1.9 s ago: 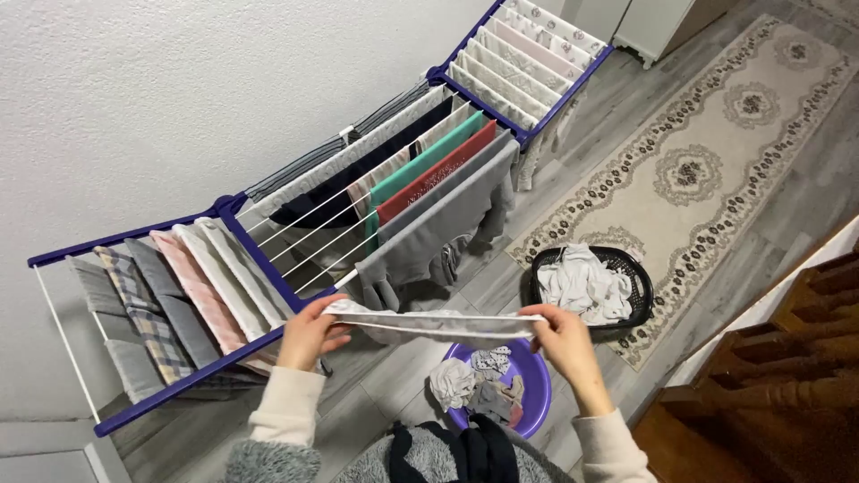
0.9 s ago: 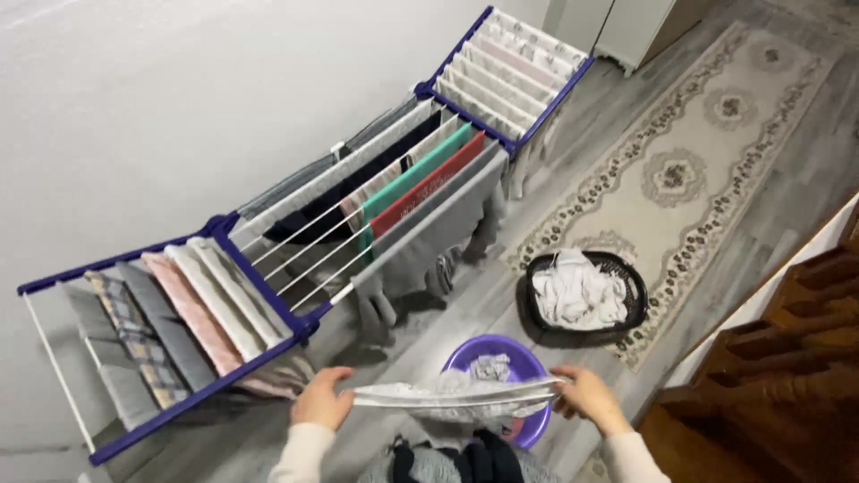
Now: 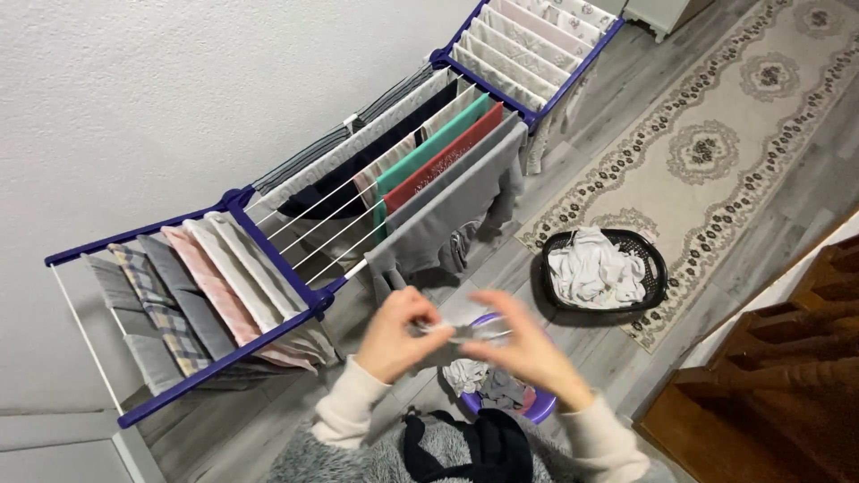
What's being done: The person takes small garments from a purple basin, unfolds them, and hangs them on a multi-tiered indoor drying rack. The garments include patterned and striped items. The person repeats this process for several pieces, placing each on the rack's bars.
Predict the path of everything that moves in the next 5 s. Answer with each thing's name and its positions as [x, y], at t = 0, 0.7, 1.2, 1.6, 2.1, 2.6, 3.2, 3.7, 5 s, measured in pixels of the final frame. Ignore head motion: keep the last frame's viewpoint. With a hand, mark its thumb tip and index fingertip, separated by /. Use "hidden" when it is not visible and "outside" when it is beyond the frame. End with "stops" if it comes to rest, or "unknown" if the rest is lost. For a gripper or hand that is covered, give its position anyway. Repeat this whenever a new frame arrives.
white floral underwear: [459, 334] [460, 348] [460, 330] [415, 335] [370, 325] [327, 309] [366, 265] [405, 231] [410, 239]
left hand: [445, 329]/[432, 326] [449, 383]/[426, 376] [385, 341]/[369, 287] [326, 309]/[334, 286] [316, 296]/[311, 292] [335, 287]/[332, 283] [345, 252]/[341, 239] [306, 210]/[311, 212] [295, 212]/[299, 213]
right hand: [469, 342]/[474, 299] [477, 319]/[459, 315] [530, 321]/[514, 303] [487, 357]/[468, 339] [459, 361]/[436, 322] [345, 337]/[345, 306] [410, 267]/[414, 262] [513, 219]/[481, 222] [515, 198]/[502, 218]

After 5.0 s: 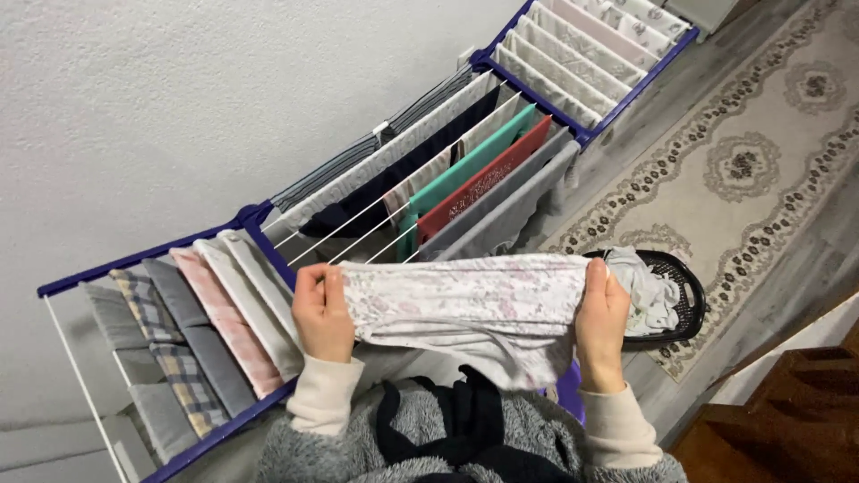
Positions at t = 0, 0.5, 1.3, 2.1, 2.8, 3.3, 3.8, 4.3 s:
white floral underwear: [467, 313] [461, 321] [496, 305] [457, 324] [450, 329] [483, 308] [475, 333] [465, 313]
left hand: [331, 272]/[335, 273] [379, 272]/[385, 267] [509, 364]/[478, 327] [464, 316]/[462, 307] [330, 302]/[360, 293] [356, 308]/[345, 313] [345, 332]/[328, 328] [338, 303]/[326, 302]
right hand: [596, 269]/[578, 291] [521, 302]/[513, 303] [528, 285]/[526, 299] [459, 353]/[459, 316] [568, 333]/[556, 295] [591, 297]/[586, 289] [635, 273]/[611, 268] [614, 290]/[579, 286]

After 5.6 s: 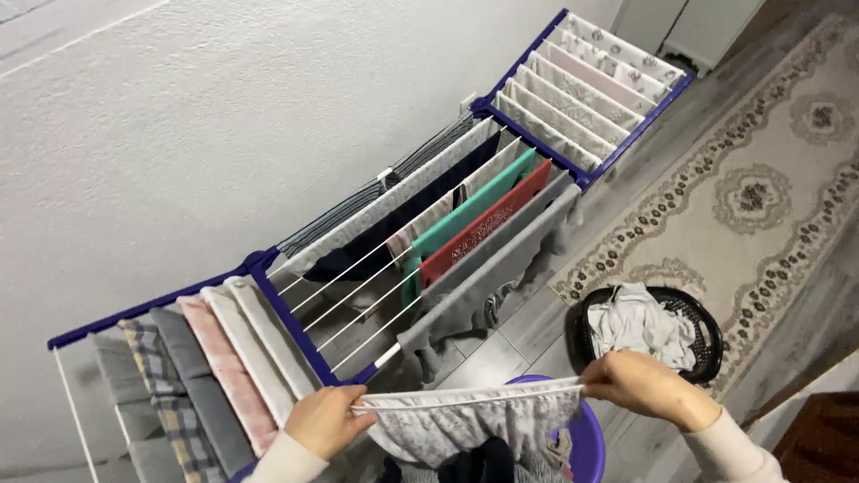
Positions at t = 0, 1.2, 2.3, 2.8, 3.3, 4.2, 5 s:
white floral underwear: [470, 419] [449, 270] [449, 261] [448, 259] [437, 249] [440, 261] [448, 241]
left hand: [376, 418]/[361, 409] [419, 273]/[423, 271] [434, 231]/[439, 227] [438, 233]/[435, 232] [395, 274]/[395, 274] [350, 289]/[349, 295] [378, 258]/[382, 267]
right hand: [583, 393]/[595, 402] [490, 283]/[489, 280] [476, 241]/[479, 247] [474, 223]/[473, 219] [459, 220]/[457, 216] [485, 205]/[489, 210] [488, 211]/[490, 218]

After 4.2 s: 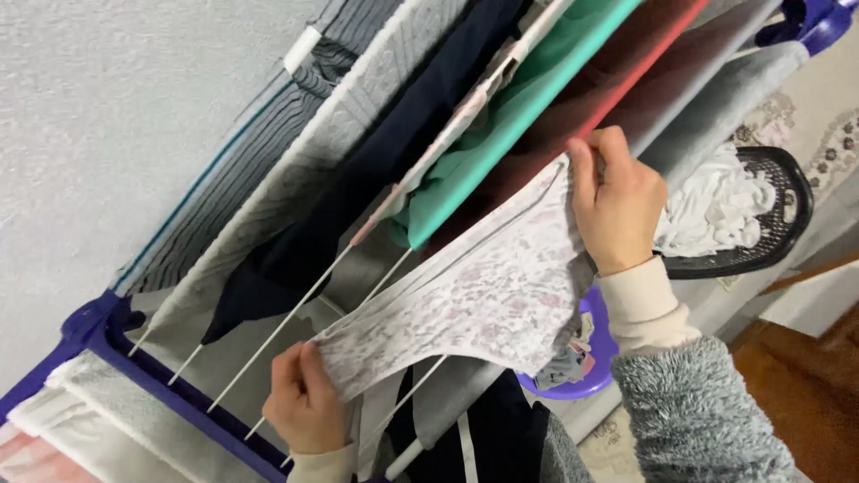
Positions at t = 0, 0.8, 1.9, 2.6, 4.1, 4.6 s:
white floral underwear: [476, 288] [505, 285] [500, 249] [457, 258] outside outside
left hand: [306, 350]/[307, 348] [351, 379]/[363, 355] [385, 268]/[412, 301] [369, 272]/[368, 251] outside outside
right hand: [577, 142]/[584, 151] [593, 172]/[598, 190] [693, 199]/[677, 216] [582, 241]/[602, 244] unknown

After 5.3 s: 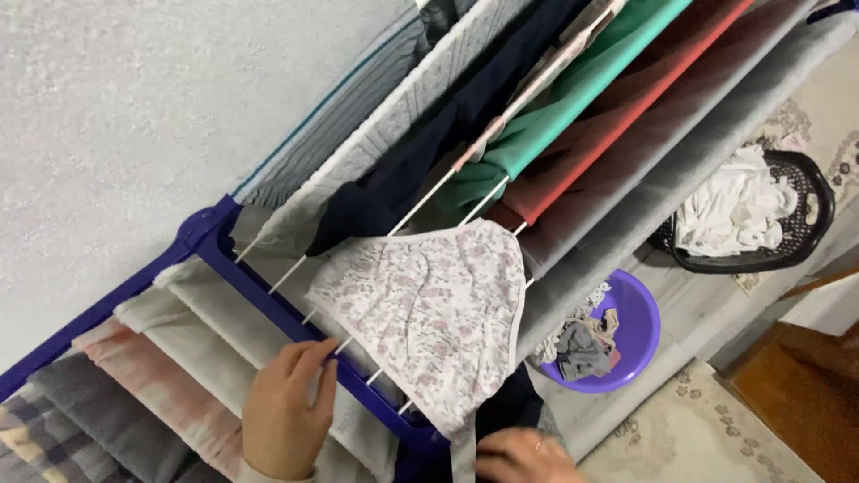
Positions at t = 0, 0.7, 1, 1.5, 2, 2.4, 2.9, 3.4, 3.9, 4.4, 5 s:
white floral underwear: [432, 315] [437, 301] [423, 287] [401, 286] [405, 283] [440, 294] [448, 288] [450, 294] [435, 292] [433, 289] [441, 288]
left hand: [333, 362]/[332, 339] [461, 366]/[445, 334] [424, 361]/[428, 350] [385, 367]/[382, 351] [411, 356]/[393, 326] [434, 346]/[408, 347] [421, 347]/[403, 332] [391, 358]/[383, 357] [387, 360]/[373, 364] [393, 369]/[365, 358] [381, 367]/[376, 365]
right hand: [483, 479]/[470, 463] [466, 449]/[465, 438] [438, 383]/[446, 344] [473, 307]/[480, 301] [504, 246]/[514, 224] [513, 247]/[526, 253] [515, 231]/[519, 224] [525, 218]/[527, 219] [508, 239]/[501, 234] [545, 227]/[544, 221] [506, 228]/[520, 239]

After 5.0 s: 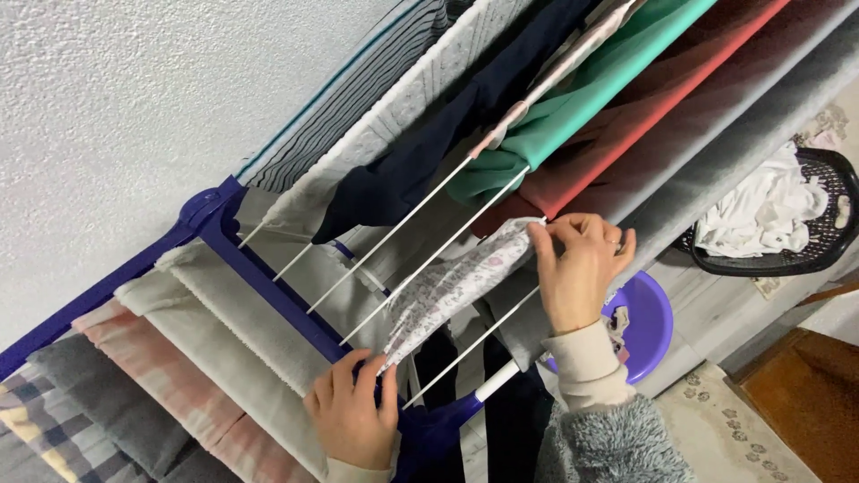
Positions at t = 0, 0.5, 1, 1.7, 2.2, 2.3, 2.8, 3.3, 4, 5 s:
white floral underwear: [454, 286] [451, 286] [455, 286] [471, 270] [458, 289] [454, 289] [457, 289] [450, 296] [452, 285] [486, 307]
left hand: [388, 364]/[383, 362] [390, 361]/[381, 360] [409, 355]/[397, 336] [426, 342]/[424, 309] [424, 364]/[411, 329] [413, 364]/[405, 336] [414, 357]/[407, 333] [410, 354]/[407, 336] [419, 356]/[420, 346] [555, 401]/[560, 395]
right hand: [525, 226]/[540, 238] [529, 237]/[517, 234] [489, 295]/[494, 289] [424, 303]/[440, 289] [516, 275]/[513, 257] [526, 251]/[510, 237] [530, 246]/[503, 225] [513, 259]/[493, 241] [480, 302]/[482, 265] [606, 383]/[611, 371]

